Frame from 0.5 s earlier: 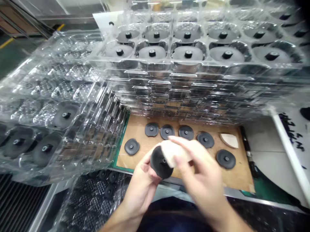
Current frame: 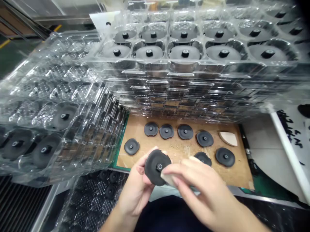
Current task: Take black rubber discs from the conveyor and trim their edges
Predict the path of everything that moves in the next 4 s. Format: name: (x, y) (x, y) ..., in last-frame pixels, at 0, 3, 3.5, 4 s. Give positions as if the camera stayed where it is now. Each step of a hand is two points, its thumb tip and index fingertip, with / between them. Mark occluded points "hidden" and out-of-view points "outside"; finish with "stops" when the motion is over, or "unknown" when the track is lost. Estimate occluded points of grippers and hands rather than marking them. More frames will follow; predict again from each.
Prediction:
white wedge sponge: (169, 179) hidden (175, 155) (148, 179)
right hand: (172, 176)/(159, 174) (161, 174)/(144, 180) (171, 158)/(165, 150) (163, 180)/(150, 172)

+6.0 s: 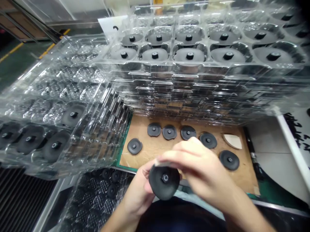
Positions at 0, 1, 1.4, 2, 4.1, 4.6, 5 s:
black rubber disc: hidden hidden (169, 177) (156, 168) (167, 189) (157, 177) (162, 182)
white wedge sponge: (162, 164) (146, 191) (189, 158) (157, 161) (171, 179) (187, 179) (167, 173)
right hand: (174, 164)/(157, 168) (163, 182)/(147, 187) (193, 154)/(188, 146) (167, 169)/(158, 159) (176, 179)/(159, 183) (189, 174)/(182, 170) (184, 178)/(172, 164)

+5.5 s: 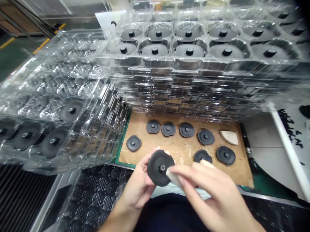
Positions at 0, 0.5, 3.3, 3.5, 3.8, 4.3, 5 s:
black rubber disc: (161, 168) hidden (44, 107) stops
white wedge sponge: (174, 178) (149, 171) (163, 152) stops
black rubber disc: hidden hidden hidden hidden outside outside (154, 156)
right hand: (177, 178)/(166, 173) (166, 165)/(152, 167) (216, 176)/(202, 172) (299, 141)/(274, 130) outside (284, 178)/(296, 147) (164, 166)/(168, 146)

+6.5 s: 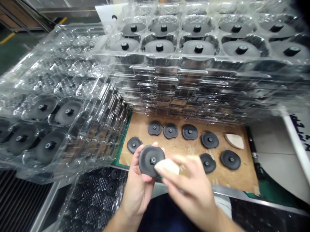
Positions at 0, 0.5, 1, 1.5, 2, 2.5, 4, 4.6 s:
white wedge sponge: (167, 168) (174, 147) (191, 171) (202, 175) (201, 167) (198, 144) (189, 214) (192, 204)
black rubber disc: (152, 161) (166, 170) (176, 168) (197, 162) (194, 159) (172, 152) (174, 180) (184, 184)
left hand: (151, 174)/(144, 147) (153, 181)/(154, 150) (164, 174)/(160, 147) (186, 171)/(172, 143) (186, 171)/(169, 143) (159, 157)/(156, 139) (173, 187)/(157, 152) (181, 189)/(161, 156)
right hand: (170, 168)/(159, 161) (185, 166)/(168, 164) (196, 172)/(180, 167) (208, 175)/(194, 167) (205, 175)/(192, 164) (202, 156)/(191, 148) (189, 190)/(178, 187) (197, 191)/(183, 188)

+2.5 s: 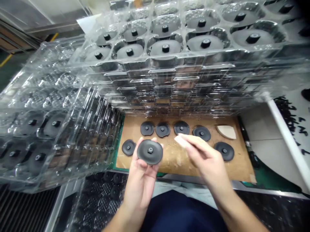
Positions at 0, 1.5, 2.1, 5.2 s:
white wedge sponge: (182, 142) (170, 209) (168, 200) hidden
black rubber disc: (150, 152) (149, 171) (155, 174) (158, 196)
left hand: (142, 158)/(142, 141) (153, 185)/(140, 154) (161, 186)/(145, 157) (152, 196)/(160, 158)
right hand: (185, 153)/(176, 146) (169, 187)/(160, 185) (173, 187)/(160, 185) (162, 175)/(148, 179)

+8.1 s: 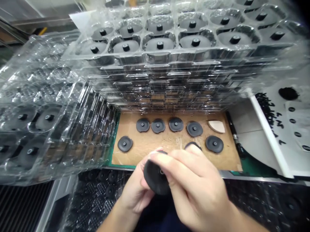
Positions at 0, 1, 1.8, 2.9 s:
white wedge sponge: (153, 155) (185, 158) (189, 165) (166, 182)
black rubber disc: (157, 175) (153, 170) (147, 160) (149, 164)
left hand: (155, 180)/(162, 154) (155, 186)/(149, 151) (144, 169)/(142, 143) (148, 184)/(144, 147)
right hand: (172, 177)/(154, 166) (180, 165)/(174, 150) (191, 161)/(185, 151) (168, 177)/(156, 171)

